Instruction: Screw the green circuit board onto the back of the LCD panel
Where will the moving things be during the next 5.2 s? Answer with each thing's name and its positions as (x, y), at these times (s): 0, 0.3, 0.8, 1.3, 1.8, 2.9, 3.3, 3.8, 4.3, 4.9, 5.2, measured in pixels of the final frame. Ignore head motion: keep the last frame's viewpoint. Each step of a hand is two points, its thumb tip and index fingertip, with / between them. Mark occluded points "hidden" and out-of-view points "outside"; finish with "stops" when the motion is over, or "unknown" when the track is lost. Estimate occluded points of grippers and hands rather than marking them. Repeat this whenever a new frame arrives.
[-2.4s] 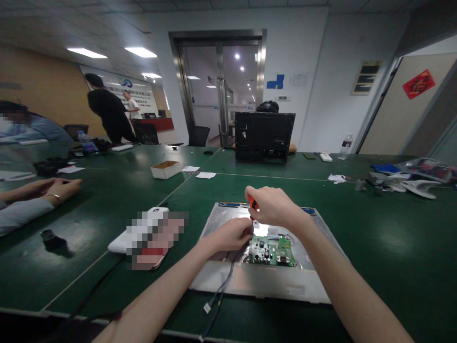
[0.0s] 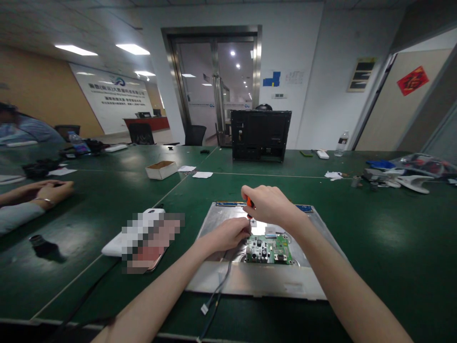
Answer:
orange and black screwdriver: (249, 209) (249, 209) (250, 208) (250, 209) (250, 209) (251, 209) (255, 203) (259, 199) stops
left hand: (246, 234)/(249, 237) (246, 234)/(249, 237) (244, 234)/(249, 237) (243, 235)/(247, 237) (249, 235)/(249, 236) (248, 235)/(249, 236) (248, 235)/(248, 236) (244, 226)/(252, 226) (243, 228)/(247, 231) (240, 227)/(242, 231) (235, 232)/(240, 236)
right hand: (248, 207)/(247, 201) (249, 209)/(246, 202) (245, 207)/(247, 200) (250, 207)/(246, 200) (248, 206)/(246, 200) (249, 205)/(248, 199) (253, 201)/(253, 193) (257, 196)/(258, 189) (257, 197)/(257, 191) (258, 198)/(258, 192) (259, 196)/(260, 188)

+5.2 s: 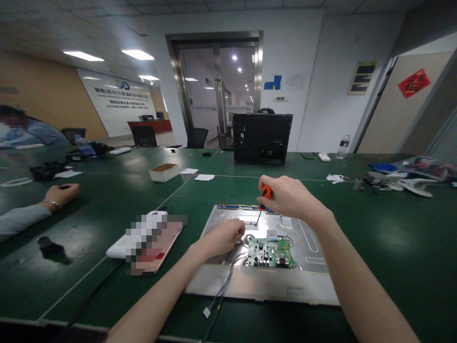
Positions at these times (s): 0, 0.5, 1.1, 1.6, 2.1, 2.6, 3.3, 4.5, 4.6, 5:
orange and black screwdriver: (264, 202) (263, 202) (263, 208) (270, 225) (267, 230) (265, 231) (265, 235) stops
left hand: (237, 235)/(242, 239) (244, 263)/(252, 265) (241, 275)/(250, 268) (244, 275)/(252, 265) (243, 273)/(254, 265) (243, 273)/(255, 266) (242, 275)/(256, 267) stops
right hand: (261, 199)/(263, 192) (262, 199)/(262, 193) (257, 206)/(261, 198) (268, 211)/(272, 220) (263, 215)/(270, 223) (259, 220)/(267, 228) (260, 221)/(266, 229) (259, 225)/(266, 231) stops

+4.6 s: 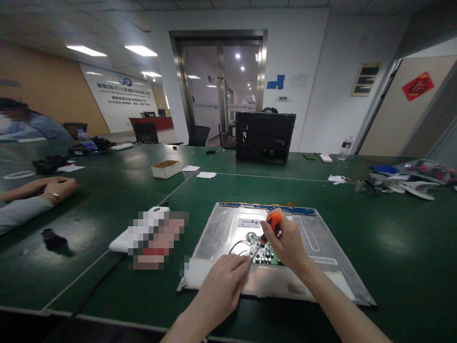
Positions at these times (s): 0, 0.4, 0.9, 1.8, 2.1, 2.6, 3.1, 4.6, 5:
orange and black screwdriver: (267, 233) (266, 234) (266, 234) (261, 235) (262, 235) (261, 236) (259, 236) (255, 234) (255, 232)
right hand: (262, 222)/(268, 229) (261, 223)/(267, 228) (261, 224)/(267, 231) (256, 233)/(257, 214) (259, 232)/(258, 213) (254, 235)/(256, 212) (251, 236)/(254, 209) (252, 237)/(252, 213) (255, 237)/(253, 212)

